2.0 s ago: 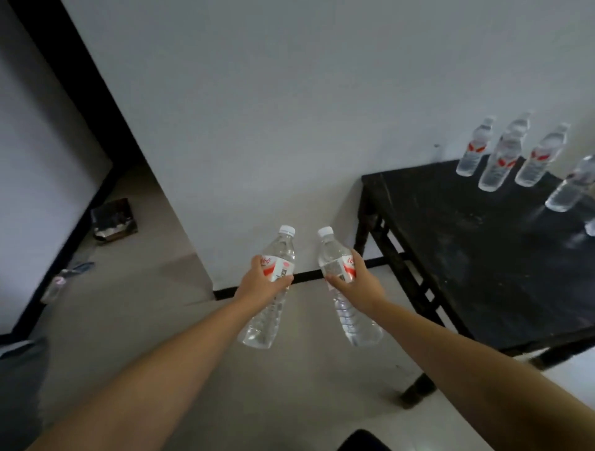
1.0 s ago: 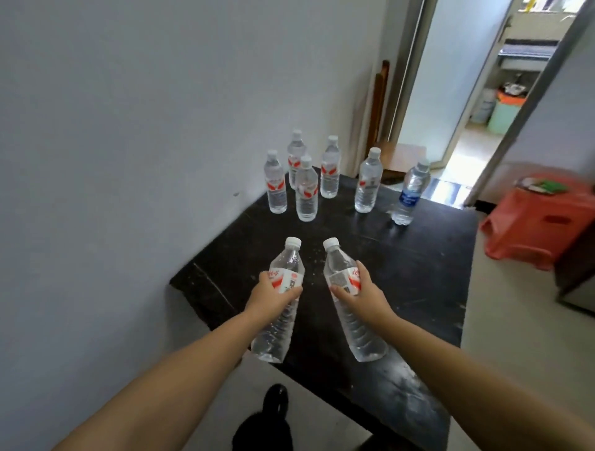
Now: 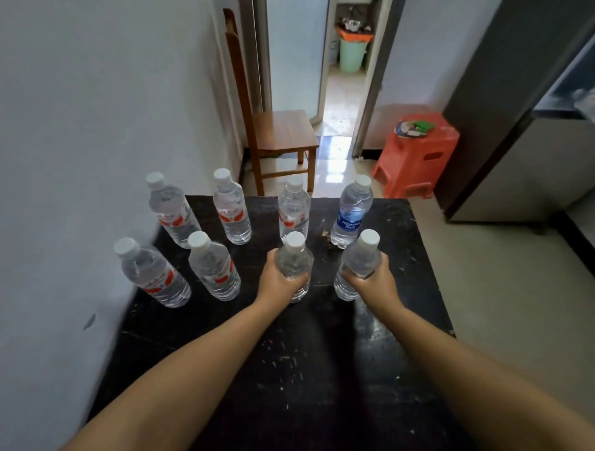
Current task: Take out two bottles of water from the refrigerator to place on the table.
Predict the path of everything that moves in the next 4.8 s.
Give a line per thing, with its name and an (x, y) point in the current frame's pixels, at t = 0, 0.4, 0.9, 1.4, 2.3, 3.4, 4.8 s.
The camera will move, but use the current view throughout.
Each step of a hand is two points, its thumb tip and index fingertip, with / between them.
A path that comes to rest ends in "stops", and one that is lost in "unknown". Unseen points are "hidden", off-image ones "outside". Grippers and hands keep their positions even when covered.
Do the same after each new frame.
clear water bottle with red and white label: (295, 267) (295, 270) (299, 284) (299, 284) hidden hidden hidden
left hand: (311, 274)/(289, 253) (311, 290)/(277, 255) (284, 388)/(263, 369) outside unknown
right hand: (340, 270)/(365, 251) (347, 290)/(378, 270) (345, 368)/(346, 340) outside unknown

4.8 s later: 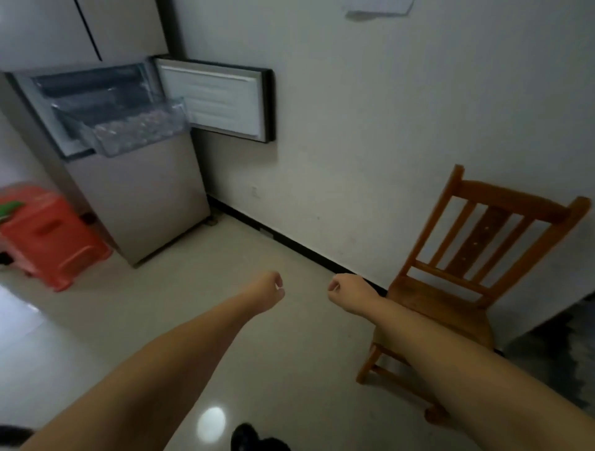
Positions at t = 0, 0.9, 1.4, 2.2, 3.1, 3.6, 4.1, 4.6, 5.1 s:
clear water bottle with red and white label: hidden (133, 134) (133, 134) (133, 134) (133, 144) (128, 130) (126, 128) (122, 122) (124, 106)
clear water bottle with red and white label: hidden (148, 131) (148, 131) (148, 131) (150, 146) (143, 127) (142, 128) (138, 118) (143, 104)
left hand: (283, 289)/(280, 286) (166, 191)/(169, 196) (164, 141)/(165, 144) (124, 98)/(125, 100) (121, 119)/(123, 123) (119, 108)/(122, 113) (130, 117)/(129, 119) (119, 105)/(120, 112) (119, 85)/(129, 96)
right hand: (332, 291)/(332, 294) (207, 184)/(210, 188) (188, 136)/(189, 140) (143, 94)/(145, 100) (129, 124)/(130, 127) (123, 108)/(124, 110) (139, 121)/(135, 124) (123, 100)/(127, 114) (127, 83)/(129, 98)

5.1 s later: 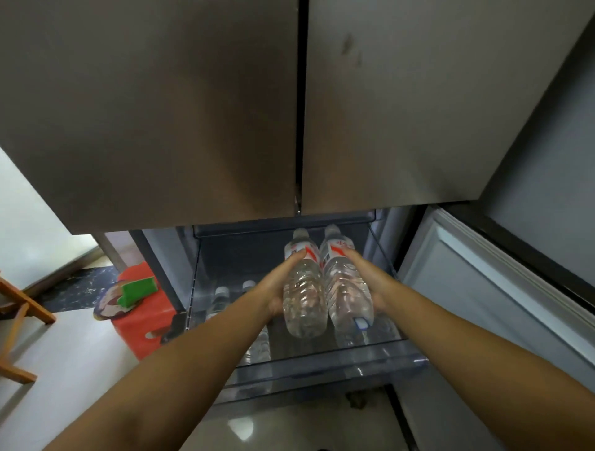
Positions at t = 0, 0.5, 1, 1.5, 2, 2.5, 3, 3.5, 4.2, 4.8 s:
clear water bottle with red and white label: (304, 284) (359, 335) outside outside hidden hidden hidden hidden hidden hidden
clear water bottle with red and white label: (345, 282) (429, 361) outside hidden hidden hidden hidden hidden hidden hidden
left hand: (313, 252)/(323, 268) (387, 318)/(381, 314) outside unknown
right hand: (335, 246)/(323, 266) (427, 321)/(418, 325) outside unknown

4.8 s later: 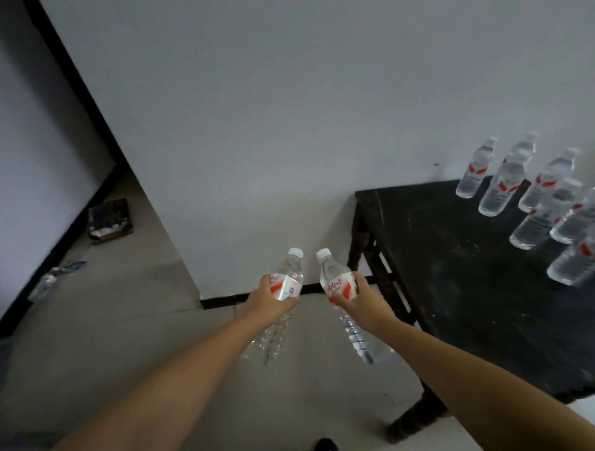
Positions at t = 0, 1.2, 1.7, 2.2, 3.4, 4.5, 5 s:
clear water bottle with red and white label: (277, 306) (382, 163) (436, 155) (437, 163) (428, 160) hidden hidden
clear water bottle with red and white label: (351, 306) (413, 178) (459, 165) (460, 169) (452, 174) hidden hidden
left hand: (300, 298)/(274, 276) (394, 178)/(390, 167) (442, 172)/(444, 161) (439, 181)/(443, 172) (354, 180)/(356, 179) (216, 264)/(202, 257) outside
right hand: (329, 293)/(346, 275) (410, 185)/(427, 188) (452, 179)/(475, 180) (450, 186)/(475, 185) (389, 190)/(395, 191) (246, 227)/(243, 227) outside

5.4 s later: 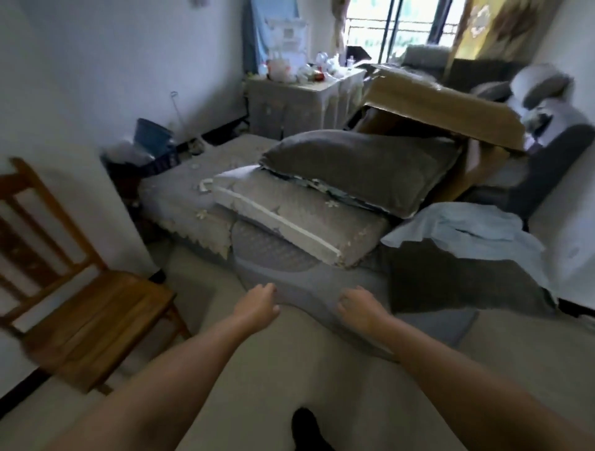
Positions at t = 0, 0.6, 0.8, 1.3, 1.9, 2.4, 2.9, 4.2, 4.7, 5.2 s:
left hand: (278, 305)/(273, 289) (154, 287)/(148, 283) (69, 337)/(61, 338) outside outside unknown
right hand: (339, 301)/(340, 308) (192, 258)/(193, 260) (118, 293)/(121, 298) outside outside unknown

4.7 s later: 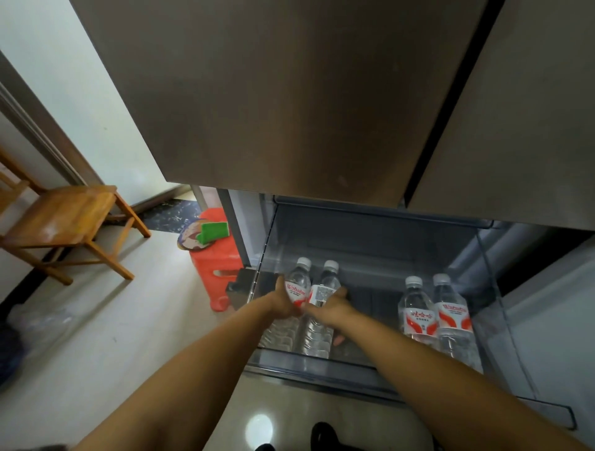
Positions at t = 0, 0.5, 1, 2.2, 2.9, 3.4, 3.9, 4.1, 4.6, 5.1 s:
clear water bottle with red and white label: (289, 305) (307, 295) (349, 283) outside hidden hidden hidden hidden hidden hidden
clear water bottle with red and white label: (322, 309) (342, 300) (393, 292) outside hidden hidden hidden hidden hidden hidden
left hand: (301, 315)/(279, 279) (325, 286)/(321, 286) (363, 247)/(369, 266) outside unknown
right hand: (296, 304)/(340, 293) (336, 281)/(337, 281) (383, 250)/(369, 267) outside unknown

